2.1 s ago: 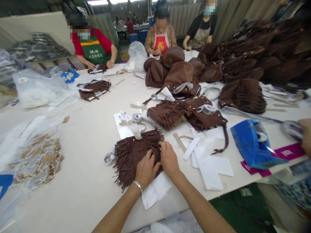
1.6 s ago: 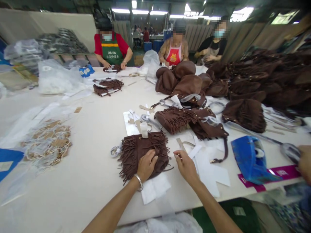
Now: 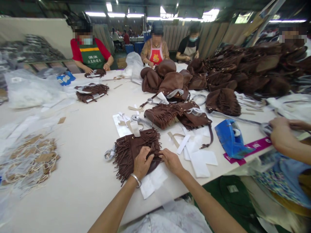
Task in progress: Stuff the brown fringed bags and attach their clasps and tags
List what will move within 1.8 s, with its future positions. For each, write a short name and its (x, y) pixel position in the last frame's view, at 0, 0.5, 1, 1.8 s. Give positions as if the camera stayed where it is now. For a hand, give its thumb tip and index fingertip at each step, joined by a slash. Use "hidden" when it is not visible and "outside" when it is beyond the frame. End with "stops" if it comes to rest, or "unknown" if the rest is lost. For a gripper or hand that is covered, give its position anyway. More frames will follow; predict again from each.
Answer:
left hand: (152, 155)/(153, 152) (154, 154)/(157, 147) (158, 158)/(159, 146) (157, 162)/(161, 158)
right hand: (162, 156)/(159, 155) (163, 156)/(162, 158) (166, 145)/(160, 137) (146, 154)/(139, 151)

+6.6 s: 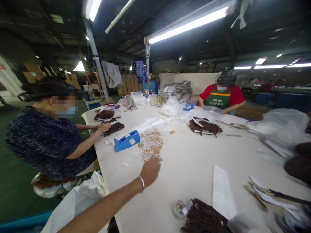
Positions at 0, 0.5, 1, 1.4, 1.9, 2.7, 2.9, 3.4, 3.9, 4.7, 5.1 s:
brown hang tag with white string: hidden hidden (145, 176) outside outside outside outside outside (197, 206) (206, 211) (206, 211)
left hand: (164, 167)/(163, 163) (152, 142)/(150, 139) (149, 168)/(147, 169) (143, 210)/(146, 207) outside/(150, 224) outside outside outside (182, 214)/(182, 214) (188, 189)/(188, 182) (189, 189)/(187, 197)

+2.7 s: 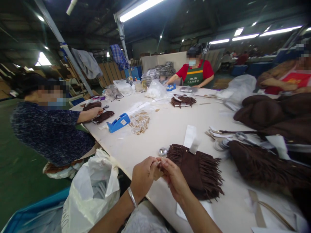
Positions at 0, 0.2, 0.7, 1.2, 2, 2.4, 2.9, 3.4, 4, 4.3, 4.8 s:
brown hang tag with white string: (158, 172) (172, 186) (168, 161) (169, 143) (175, 144) (175, 144) (172, 143) (172, 145) (175, 149) stops
left hand: (155, 164)/(158, 165) (161, 169)/(162, 174) (163, 157)/(163, 163) (161, 150)/(162, 151) (165, 138)/(166, 135) (166, 138)/(165, 142) (167, 137)/(167, 142) (167, 142)/(165, 142) (163, 145)/(165, 145) stops
right hand: (164, 163)/(159, 164) (173, 171)/(172, 168) (168, 160)/(167, 162) (172, 139)/(171, 141) (171, 136)/(169, 137) (171, 136)/(170, 137) (170, 136)/(167, 139) (169, 138)/(168, 140) (172, 140)/(170, 142) stops

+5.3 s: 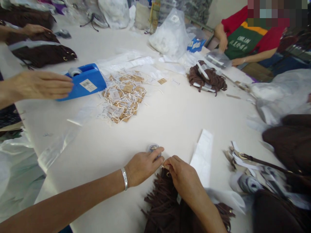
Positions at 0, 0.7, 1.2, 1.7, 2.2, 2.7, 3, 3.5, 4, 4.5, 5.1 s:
brown hang tag with white string: (179, 197) (176, 196) (175, 198) (174, 199) (172, 200) (175, 201) (173, 198) (171, 198) (169, 173) (156, 179) (153, 177)
left hand: (156, 162)/(161, 158) (158, 172)/(161, 170) (163, 172)/(164, 171) (158, 168)/(157, 173) (157, 177)/(156, 182) (155, 177)/(155, 182) (154, 180)/(159, 179) (143, 185)/(141, 189) (134, 184)/(132, 189) (157, 183)/(156, 179) (154, 188)/(154, 164)

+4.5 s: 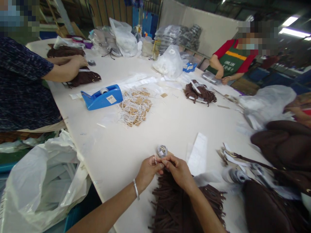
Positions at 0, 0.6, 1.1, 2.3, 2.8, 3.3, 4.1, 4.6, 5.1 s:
brown hang tag with white string: (164, 162) (162, 161) (165, 163) (173, 158) (170, 161) (167, 164) (165, 164) (167, 164) (169, 164)
left hand: (165, 165)/(164, 164) (164, 166)/(162, 154) (163, 163)/(162, 163) (159, 170)/(162, 167) unknown
right hand: (165, 161)/(163, 164) (163, 162)/(160, 159) (165, 162)/(163, 162) (176, 159)/(170, 155) unknown

